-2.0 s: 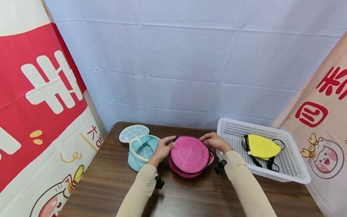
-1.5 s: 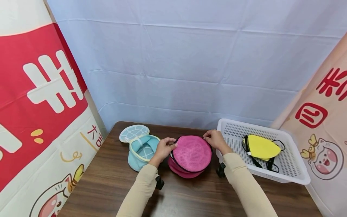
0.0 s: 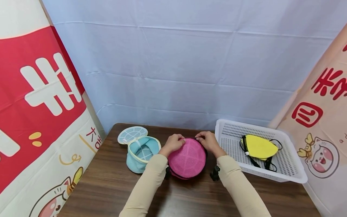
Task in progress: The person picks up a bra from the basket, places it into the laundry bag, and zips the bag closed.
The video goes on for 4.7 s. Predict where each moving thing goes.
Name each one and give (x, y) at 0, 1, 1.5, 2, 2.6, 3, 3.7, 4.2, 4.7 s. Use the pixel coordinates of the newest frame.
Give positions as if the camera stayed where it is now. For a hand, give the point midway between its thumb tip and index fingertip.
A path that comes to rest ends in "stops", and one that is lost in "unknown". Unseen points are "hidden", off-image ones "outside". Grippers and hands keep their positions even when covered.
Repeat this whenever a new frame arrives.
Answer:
pink mesh laundry bag: (187, 158) (185, 158) (184, 156) (184, 157) (186, 158) (185, 158) (183, 155) (183, 153) (181, 152)
left hand: (189, 140) (185, 138) (182, 137) (181, 137) (182, 139) (181, 139) (176, 137) (172, 137) (171, 137)
right hand: (200, 138) (202, 139) (204, 139) (206, 141) (208, 144) (208, 145) (211, 149) (208, 155) (205, 156)

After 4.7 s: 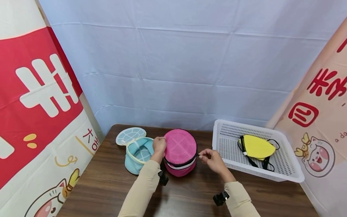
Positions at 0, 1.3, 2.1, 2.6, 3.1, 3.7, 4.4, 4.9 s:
left hand: (169, 138) (174, 130) (178, 130) (179, 131) (181, 133) (179, 134) (178, 134) (175, 135)

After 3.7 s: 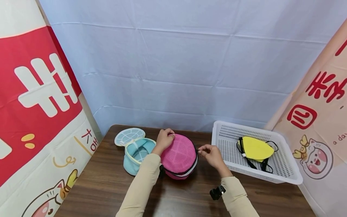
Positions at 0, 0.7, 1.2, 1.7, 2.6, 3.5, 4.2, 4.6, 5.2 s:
left hand: (178, 135) (178, 135) (174, 136) (171, 137) (167, 136) (167, 138) (172, 133) (174, 132) (174, 134)

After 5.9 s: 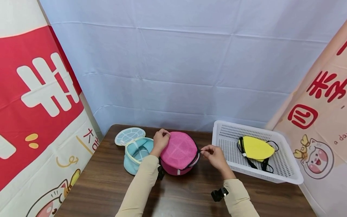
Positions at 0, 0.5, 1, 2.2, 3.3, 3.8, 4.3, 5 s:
pink mesh laundry bag: (179, 153) (180, 154) (181, 154) (183, 150) (186, 150) stops
left hand: (173, 134) (174, 135) (173, 135) (170, 136) (174, 138) (174, 141) (174, 144) (168, 148)
right hand: (206, 152) (207, 151) (207, 152) (207, 157) (208, 158) (214, 156) (214, 156) (222, 153)

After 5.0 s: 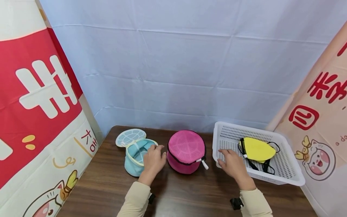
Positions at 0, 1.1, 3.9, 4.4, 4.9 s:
left hand: (168, 149) (153, 151) (137, 154) (136, 155) (135, 156)
right hand: (223, 154) (235, 150) (267, 153) (264, 154) (269, 156)

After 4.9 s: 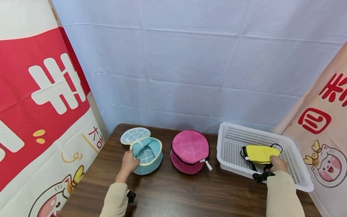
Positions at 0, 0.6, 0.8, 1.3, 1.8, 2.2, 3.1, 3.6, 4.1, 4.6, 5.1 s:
yellow bra with black straps: (261, 154) (261, 151) (260, 151) (261, 145) (260, 141) (257, 136) (238, 127) (230, 125) (220, 124) (209, 126) (196, 127)
right hand: (276, 159) (274, 159) (274, 157) (272, 153) (270, 148) (266, 141) (250, 133) (242, 131) (232, 130) (222, 130) (210, 130)

